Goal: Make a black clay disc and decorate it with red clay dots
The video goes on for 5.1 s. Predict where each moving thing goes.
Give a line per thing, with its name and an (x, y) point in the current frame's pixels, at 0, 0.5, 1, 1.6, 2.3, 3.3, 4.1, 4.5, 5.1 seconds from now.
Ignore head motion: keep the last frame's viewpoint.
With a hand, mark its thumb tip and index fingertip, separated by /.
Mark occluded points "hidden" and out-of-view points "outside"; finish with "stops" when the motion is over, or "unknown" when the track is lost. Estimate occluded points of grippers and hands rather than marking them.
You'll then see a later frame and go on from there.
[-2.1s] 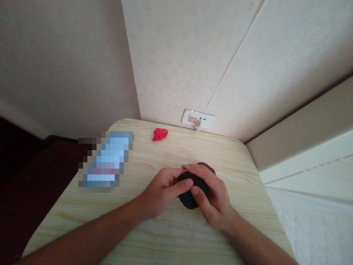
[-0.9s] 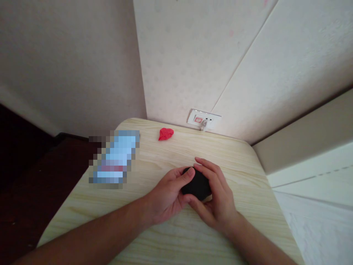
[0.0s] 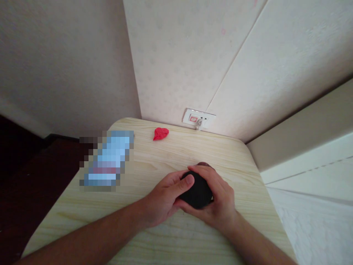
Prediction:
black clay disc: (196, 190) (198, 187) (202, 184) (204, 184) (195, 181) (190, 184) (187, 182) (190, 185) (184, 183)
left hand: (196, 175)/(206, 177) (203, 188)/(203, 192) (199, 183)/(205, 183) (201, 187)/(206, 182) (201, 188)/(201, 178) (195, 174)/(202, 171) (193, 170)/(197, 171) (199, 178)/(202, 174) (197, 173)/(198, 175)
right hand: (176, 204)/(189, 169) (181, 200)/(192, 168) (184, 194)/(199, 164) (184, 203)/(201, 167) (184, 211)/(191, 165) (178, 205)/(188, 164) (176, 203)/(189, 167) (179, 203)/(192, 170) (174, 209)/(187, 162)

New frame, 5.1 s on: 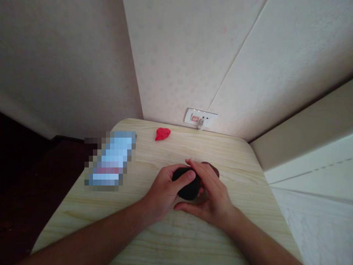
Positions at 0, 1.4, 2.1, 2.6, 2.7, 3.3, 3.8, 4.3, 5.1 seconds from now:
black clay disc: (186, 183) (197, 183) (199, 190) (197, 192) (197, 193) (195, 189) (199, 187) (203, 189) (203, 184)
left hand: (199, 172)/(200, 174) (200, 175)/(201, 174) (209, 196)/(203, 193) (209, 199)/(202, 196) (209, 199)/(204, 195) (200, 177)/(208, 177) (205, 185)/(206, 187) (193, 174)/(198, 186) (198, 173)/(202, 184)
right hand: (177, 209)/(189, 162) (181, 204)/(197, 164) (180, 209)/(191, 172) (184, 207)/(186, 176) (184, 206)/(187, 176) (180, 212)/(186, 167) (183, 203)/(191, 164) (187, 203)/(194, 170) (186, 198)/(196, 163)

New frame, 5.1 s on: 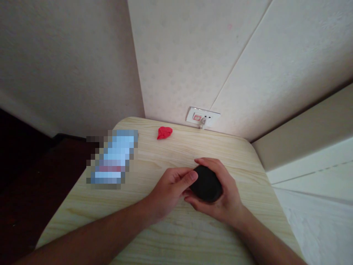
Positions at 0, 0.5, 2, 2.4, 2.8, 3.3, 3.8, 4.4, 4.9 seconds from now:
black clay disc: (206, 184) (207, 184) (201, 187) (201, 188) (198, 192) (199, 190) (200, 188) (201, 188) (203, 191)
left hand: (201, 173)/(205, 184) (203, 180)/(207, 182) (208, 187)/(202, 191) (211, 194)/(203, 193) (208, 197)/(203, 192) (213, 199)/(209, 188) (210, 192)/(206, 186) (209, 189)/(206, 185) (210, 196)/(206, 190)
right hand: (188, 197)/(199, 162) (189, 195)/(197, 167) (187, 208)/(194, 165) (187, 201)/(192, 170) (184, 209)/(192, 176) (190, 202)/(191, 167) (187, 204)/(196, 170) (187, 203)/(196, 172) (191, 202)/(192, 175)

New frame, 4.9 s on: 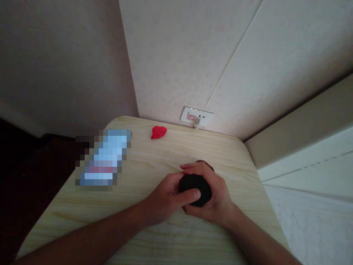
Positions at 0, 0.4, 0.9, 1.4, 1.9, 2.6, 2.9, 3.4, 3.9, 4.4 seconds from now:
black clay disc: (195, 190) (191, 191) (191, 189) (190, 192) (189, 192) (191, 192) (191, 194) (188, 192) (190, 190) (192, 189)
left hand: (202, 194)/(199, 189) (198, 197)/(196, 190) (205, 194)/(201, 181) (209, 205)/(206, 186) (207, 205)/(203, 181) (206, 205)/(205, 187) (210, 206)/(207, 181) (202, 190)/(198, 178) (204, 193)/(202, 181) (196, 181)/(205, 174)
right hand: (184, 201)/(185, 174) (181, 208)/(181, 174) (180, 204)/(183, 169) (178, 213)/(177, 178) (178, 211)/(178, 176) (180, 210)/(179, 175) (181, 211)/(178, 175) (176, 212)/(177, 175) (180, 203)/(184, 174) (177, 208)/(183, 164)

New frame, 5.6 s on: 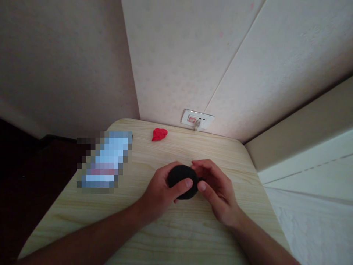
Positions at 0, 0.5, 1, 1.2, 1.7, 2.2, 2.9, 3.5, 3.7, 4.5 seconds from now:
black clay disc: (183, 182) (187, 173) (193, 192) (195, 194) (196, 193) (198, 189) (195, 193) (197, 192) (195, 196) (195, 196)
left hand: (195, 181)/(191, 178) (189, 169)/(189, 171) (197, 186)/(202, 180) (200, 187)/(203, 181) (200, 187)/(201, 191) (199, 185)/(197, 191) (198, 189)/(195, 191) (203, 197)/(196, 197) (201, 203)/(195, 202) (199, 202)/(193, 199)
right hand: (199, 183)/(194, 166) (196, 182)/(198, 178) (176, 218)/(184, 163) (179, 211)/(183, 174) (185, 200)/(189, 174) (183, 198)/(193, 169) (178, 215)/(185, 174) (185, 206)/(187, 174) (186, 212)/(182, 177) (184, 212)/(183, 182)

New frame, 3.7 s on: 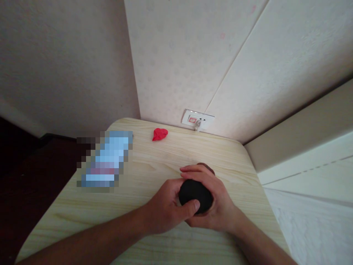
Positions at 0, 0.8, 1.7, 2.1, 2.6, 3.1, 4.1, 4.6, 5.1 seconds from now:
black clay disc: (195, 197) (195, 196) (195, 192) (194, 194) (197, 190) (196, 193) (199, 188) (188, 174) (188, 178)
left hand: (202, 203)/(195, 203) (199, 202)/(193, 199) (200, 198)/(198, 194) (198, 200)/(194, 197) (202, 195)/(198, 191) (202, 198)/(197, 194) (203, 196)/(197, 196) (191, 172)/(194, 171) (193, 178)/(194, 171)
right hand: (186, 213)/(182, 177) (184, 212)/(184, 183) (185, 209)/(186, 170) (184, 211)/(184, 172) (183, 206)/(187, 173) (185, 206)/(186, 177) (185, 203)/(190, 173) (183, 202)/(192, 161) (193, 201)/(193, 164)

